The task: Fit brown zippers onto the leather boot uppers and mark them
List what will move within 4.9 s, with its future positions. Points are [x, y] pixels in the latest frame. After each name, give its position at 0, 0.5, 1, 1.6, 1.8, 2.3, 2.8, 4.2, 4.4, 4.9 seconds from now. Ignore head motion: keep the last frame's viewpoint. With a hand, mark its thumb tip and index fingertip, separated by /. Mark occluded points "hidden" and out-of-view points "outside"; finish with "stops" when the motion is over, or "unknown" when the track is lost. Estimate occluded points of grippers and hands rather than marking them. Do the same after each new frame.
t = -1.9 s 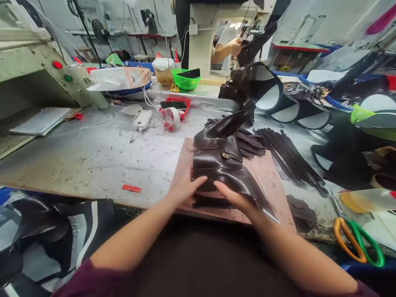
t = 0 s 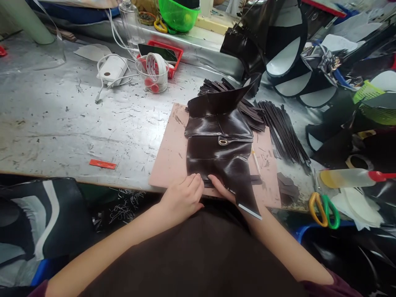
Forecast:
dark brown leather boot upper with buckle: [220, 147] [219, 146] [218, 144] [217, 142] [216, 141] [216, 138] [216, 136] [215, 136] [216, 134] [221, 135]
brown zipper: [212, 183] [221, 182] [228, 181] [213, 178] [213, 177] [212, 177] [215, 174] [203, 175] [203, 174] [209, 178]
scissors with yellow and green handles: [321, 203] [321, 203] [321, 203] [321, 203] [321, 203] [321, 203] [320, 189] [271, 217] [300, 217] [308, 205]
left hand: [204, 203]/[205, 180] [208, 197]/[214, 178] [218, 208]/[222, 188] [225, 207]/[230, 188] [232, 209]/[234, 187] [242, 205]/[248, 177] [242, 206]/[240, 181] [245, 206]/[243, 179] [243, 203]/[243, 178] [238, 207]/[249, 183]

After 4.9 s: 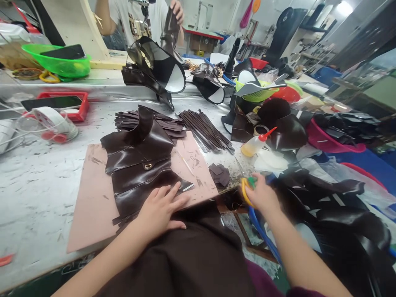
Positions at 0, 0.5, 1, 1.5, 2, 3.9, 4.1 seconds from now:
dark brown leather boot upper with buckle: [142, 167] [141, 169] [141, 171] [141, 172] [141, 174] [152, 201] [156, 203]
brown zipper: [136, 217] [134, 219] [132, 223] [129, 223] [147, 216] [128, 177] [127, 176]
scissors with yellow and green handles: [246, 185] [245, 175] stops
left hand: [183, 225]/[186, 196] [183, 195]/[180, 194] [179, 201]/[181, 203] [173, 207]/[174, 202] [117, 204]/[105, 214] [102, 188]/[102, 187] [105, 192]/[106, 189]
right hand: [245, 184]/[252, 176] [185, 192]/[182, 194] [185, 200]/[184, 203] [192, 207]/[192, 203] [185, 207]/[184, 209] [181, 213]/[157, 212] [183, 227]/[162, 215]

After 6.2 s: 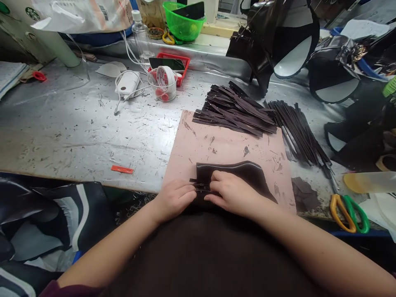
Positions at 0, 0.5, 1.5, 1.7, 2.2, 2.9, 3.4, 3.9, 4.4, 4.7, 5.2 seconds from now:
brown zipper: [204, 187] [204, 188] [205, 186] [205, 186] [205, 187] [213, 186] [220, 184] [222, 183] [225, 182] stops
left hand: [194, 195]/[196, 197] [196, 194]/[197, 198] [196, 197]/[202, 194] [197, 197]/[202, 195] [199, 205]/[206, 200] [207, 204]/[212, 189] [211, 203]/[221, 194] [216, 200]/[217, 197] [225, 199]/[224, 195] [228, 198]/[236, 188] [237, 205]/[243, 193]
right hand: [207, 196]/[214, 197] [210, 197]/[212, 202] [209, 192]/[214, 193] [209, 190]/[214, 192] [208, 188]/[215, 189] [219, 186]/[223, 188] [234, 185]/[239, 190] [232, 185]/[234, 185] [244, 188]/[250, 191] [244, 184]/[248, 189] [246, 185]/[257, 187]

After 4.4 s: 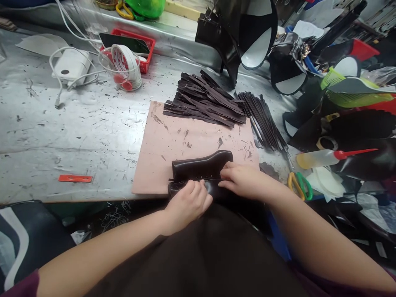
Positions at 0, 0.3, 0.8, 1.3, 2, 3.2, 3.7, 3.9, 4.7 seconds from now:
dark brown leather boot upper with buckle: [204, 176] [203, 175] [203, 176] [205, 176] [208, 174] [213, 176] [218, 181] [216, 181] [208, 180]
left hand: [201, 196]/[200, 193] [204, 195]/[211, 184] [213, 200]/[218, 187] [220, 198]/[225, 186] [223, 194]/[229, 184] [215, 191]/[230, 184] [191, 202]/[201, 193] [192, 202]/[201, 193] [194, 208]/[200, 194]
right hand: [219, 182]/[224, 184] [219, 178]/[223, 182] [221, 178]/[231, 179] [234, 177]/[235, 180] [247, 174]/[247, 181] [273, 136]/[269, 133] [253, 138]/[251, 133] [250, 135]/[247, 132] [226, 171]/[224, 172]

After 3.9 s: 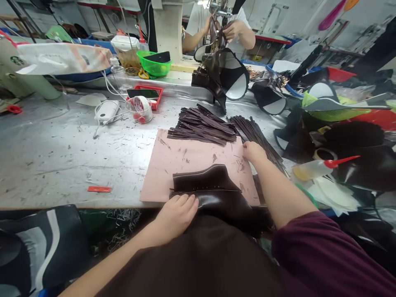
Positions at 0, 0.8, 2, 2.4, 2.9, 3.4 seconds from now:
thin white and yellow marking pen: hidden [216, 182] [208, 194] [210, 191] stops
right hand: [244, 150]/[242, 148] [214, 178]/[213, 180] [200, 193]/[197, 196] [205, 189]/[202, 192] [204, 190]/[201, 194] [206, 191]/[205, 196]

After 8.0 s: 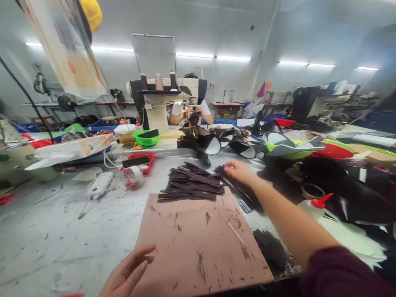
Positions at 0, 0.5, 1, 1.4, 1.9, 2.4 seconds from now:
left hand: [146, 262]/[153, 251] outside outside [178, 232]/[180, 224] [189, 204]/[189, 203] [185, 199]/[185, 198]

